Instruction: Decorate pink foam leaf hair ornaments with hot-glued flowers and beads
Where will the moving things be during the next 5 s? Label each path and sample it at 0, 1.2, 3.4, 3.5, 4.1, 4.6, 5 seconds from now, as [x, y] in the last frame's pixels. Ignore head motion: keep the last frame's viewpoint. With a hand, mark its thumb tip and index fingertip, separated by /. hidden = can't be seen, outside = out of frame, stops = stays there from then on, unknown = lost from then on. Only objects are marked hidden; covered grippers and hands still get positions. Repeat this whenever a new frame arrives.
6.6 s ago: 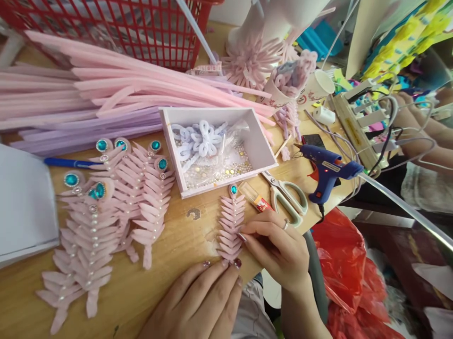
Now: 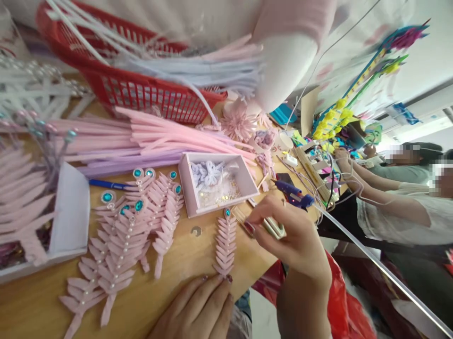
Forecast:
blue hot glue gun: [292, 193] [292, 193] [319, 255] [311, 279] [278, 283] [279, 284] [280, 287]
right hand: [248, 222]/[247, 227] [241, 261]/[230, 262] [296, 260]/[293, 253] [297, 296]/[287, 274] [269, 311]/[271, 283] [270, 313]/[269, 283] [271, 312]/[274, 288]

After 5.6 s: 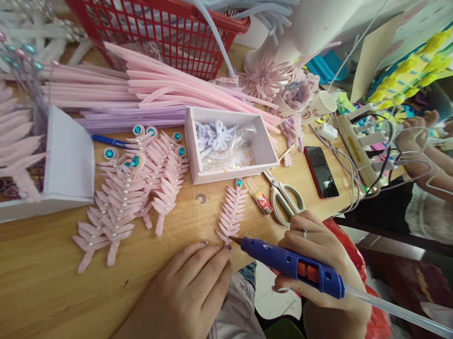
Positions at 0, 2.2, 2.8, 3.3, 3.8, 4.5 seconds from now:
blue hot glue gun: [292, 265] [326, 171] stops
right hand: [272, 286]/[282, 265] [316, 205]/[324, 227] [244, 152]/[239, 162] [257, 195]/[258, 203] [237, 232]/[235, 235] [236, 239]/[229, 236]

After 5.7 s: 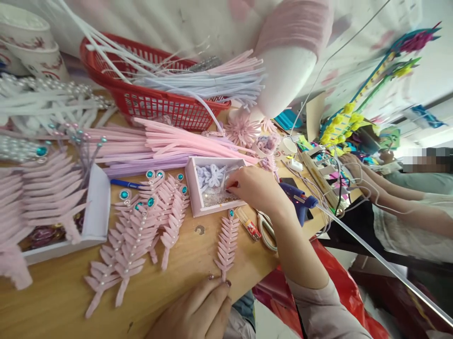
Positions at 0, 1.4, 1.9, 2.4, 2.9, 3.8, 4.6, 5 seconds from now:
pink leaf ornament with blue gem: hidden [228, 241] [227, 240] [227, 239] [227, 239] [231, 246] [224, 248] [76, 311]
right hand: [235, 187]/[229, 194] [234, 264]/[234, 271] [240, 275]/[220, 271] [241, 272]/[222, 270] [240, 271]/[221, 272] [276, 237]/[258, 244] [291, 267]/[257, 256] [270, 251]/[248, 242]

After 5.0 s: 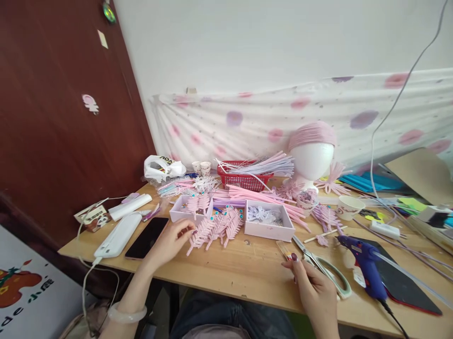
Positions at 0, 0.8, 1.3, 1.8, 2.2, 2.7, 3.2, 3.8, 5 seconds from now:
pink leaf ornament with blue gem: [200, 234] [192, 238] stops
pink leaf ornament with blue gem: [193, 204] [196, 205] [210, 206] [237, 237] [271, 262] [270, 257] [270, 255] [268, 245] [259, 254]
pink leaf ornament with blue gem: [204, 202] [204, 202] [223, 199] [243, 276] [242, 293] [199, 219] [191, 200] [194, 203] [194, 203]
left hand: [200, 234]/[198, 228] [198, 196]/[193, 195] [207, 191]/[204, 189] [232, 228]/[226, 230] [248, 302]/[254, 267] [203, 216]/[204, 219] [193, 184]/[187, 179] [270, 252]/[264, 265] [251, 266]/[256, 255]
right hand: [290, 258]/[283, 266] [291, 259]/[283, 267] [303, 261]/[293, 271] [251, 235]/[247, 245] [265, 259]/[264, 257] [268, 257]/[272, 269] [271, 254]/[271, 265] [272, 230]/[265, 245] [375, 289]/[403, 316]

